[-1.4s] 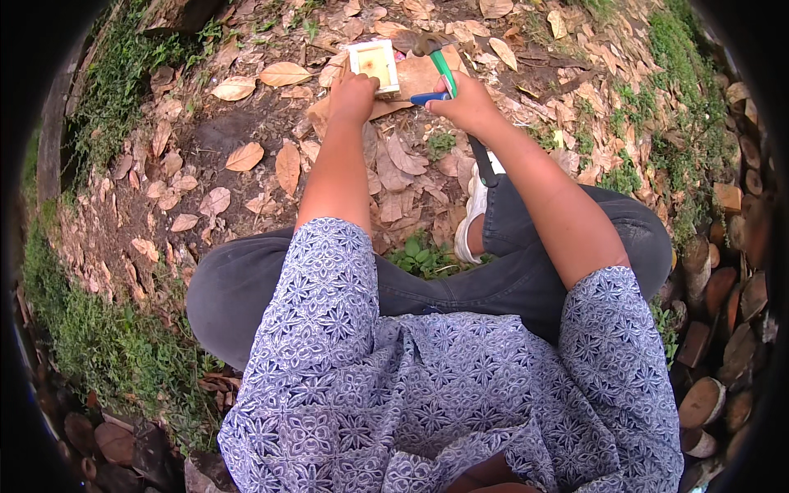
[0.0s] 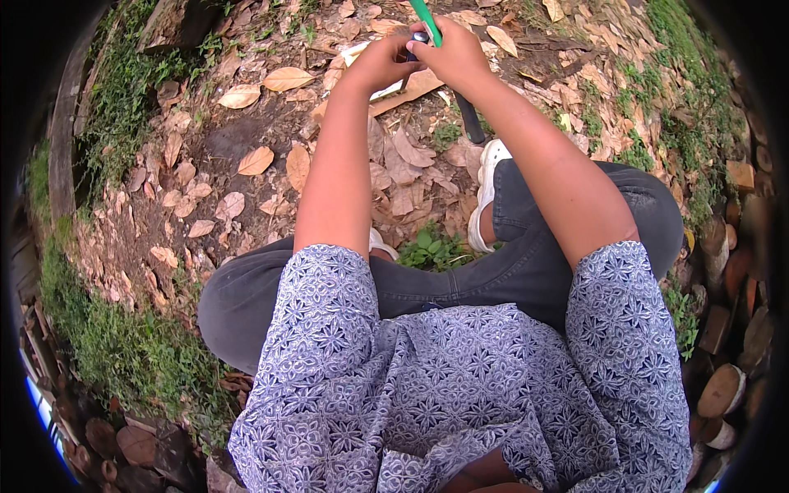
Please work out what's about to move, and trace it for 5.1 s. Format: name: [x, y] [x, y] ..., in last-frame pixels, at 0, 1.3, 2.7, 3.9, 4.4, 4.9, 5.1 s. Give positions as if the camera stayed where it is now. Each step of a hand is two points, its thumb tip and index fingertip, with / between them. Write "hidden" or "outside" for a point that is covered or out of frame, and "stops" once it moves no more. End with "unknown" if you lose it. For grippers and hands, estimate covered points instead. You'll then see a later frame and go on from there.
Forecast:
claw hammer with green and black handle: [435, 37] [422, 44] [478, 62] [473, 26] [467, 77] [488, 15] [454, 81]
blue-handled chisel: [414, 44] [398, 58] [415, 64] stops
left hand: [423, 67]/[422, 52] [413, 73]/[412, 63] [424, 77]/[422, 66] [417, 81]/[411, 72] [428, 83]/[423, 74] [415, 81]/[409, 72] [421, 80]/[416, 71]
right hand: [407, 47]/[416, 29] [403, 54]/[401, 39] [477, 72]/[470, 67] [464, 27]/[455, 29] [459, 69]/[465, 75] [470, 14]/[464, 22] [453, 84]/[459, 90]

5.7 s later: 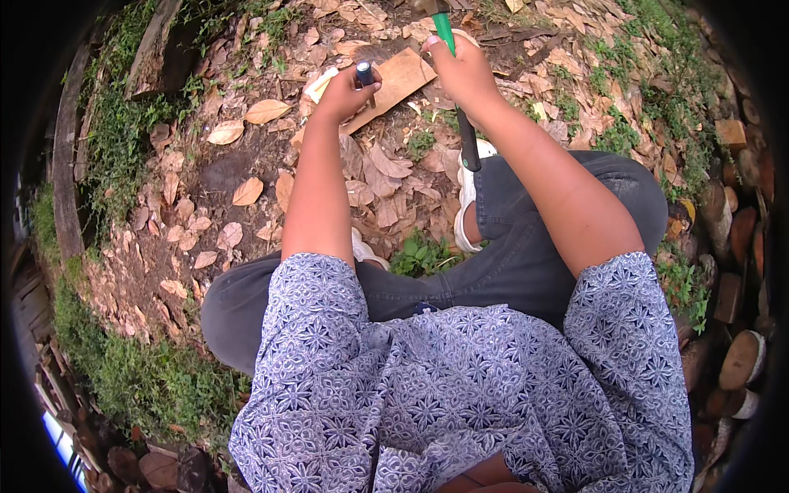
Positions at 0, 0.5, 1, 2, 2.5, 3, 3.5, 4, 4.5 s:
claw hammer with green and black handle: [449, 46] [433, 64] [430, 71] [422, 68] [426, 76] [423, 81] [417, 89] [413, 78] [410, 82]
blue-handled chisel: [366, 80] [332, 85] [342, 124] [346, 83] [356, 85] [354, 83] [357, 100] [349, 90] [357, 97]
small pale wooden frame box: [325, 86] [325, 86] [334, 94] stops
left hand: [377, 89]/[375, 80] [322, 66]/[321, 66] [355, 125]/[353, 111] [369, 66]/[363, 79] [378, 68]/[371, 87] [378, 69]/[371, 81] [382, 91]/[372, 103] [369, 76]/[361, 87] [381, 96]/[369, 99]
right hand: [428, 43]/[428, 56] [405, 69]/[412, 77] [402, 76]/[415, 84] [395, 76]/[413, 84] [397, 82]/[411, 90] [397, 90]/[411, 97] [397, 96]/[409, 107] [394, 81]/[402, 99] [389, 85]/[397, 100]

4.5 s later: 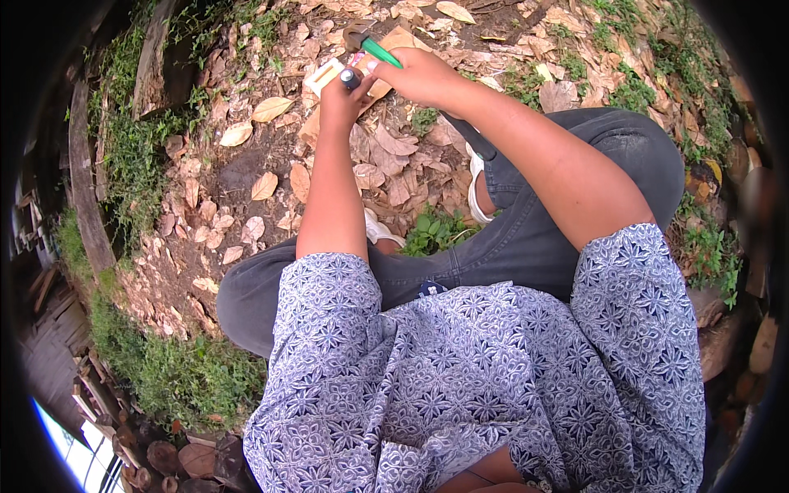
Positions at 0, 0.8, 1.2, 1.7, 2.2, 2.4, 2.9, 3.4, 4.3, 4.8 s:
claw hammer with green and black handle: [391, 60] [388, 89] [412, 96] [373, 91] [386, 52] [410, 45] [400, 57] [385, 62] [429, 24] [656, 76]
blue-handled chisel: [351, 83] [362, 85] [362, 83] [355, 88] [347, 81] [316, 77] [333, 133] [315, 155] [309, 172] [314, 161]
left hand: [374, 78]/[364, 83] [381, 82]/[378, 73] [377, 82]/[373, 80] [372, 89]/[366, 84] [361, 69]/[356, 78] [313, 58]/[318, 66] [351, 124]/[326, 110] [344, 147]/[313, 121] [336, 161]/[298, 138] [329, 160]/[302, 142]
right hand: [369, 67]/[384, 80] [390, 97]/[393, 95] [409, 99]/[415, 97] [366, 99]/[367, 95] [372, 56]/[368, 49] [398, 49]/[393, 50] [390, 62]/[387, 67] [374, 69]/[379, 79] outside [646, 74]/[642, 79]

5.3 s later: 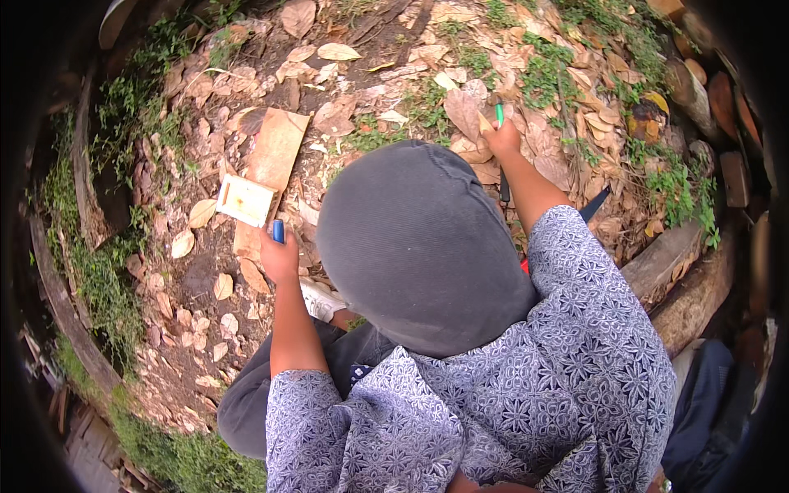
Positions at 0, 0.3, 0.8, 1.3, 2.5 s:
claw hammer with green and black handle: [501, 121] [464, 89] [313, 6] [280, 166] [317, 161]
blue-handled chisel: [279, 239] [258, 260] [308, 244] [277, 230] [281, 266]
narrow wooden strip: hidden hidden [262, 68] [273, 206] [297, 208]
left hand: [287, 233]/[265, 226] [263, 251]/[246, 253] [309, 223]/[292, 224] [277, 219]/[269, 218] [292, 246]/[280, 249]
right hand: [482, 130]/[495, 125] [487, 128]/[498, 123] [321, 38]/[306, 17] [288, 167]/[277, 163] [310, 180]/[316, 168]

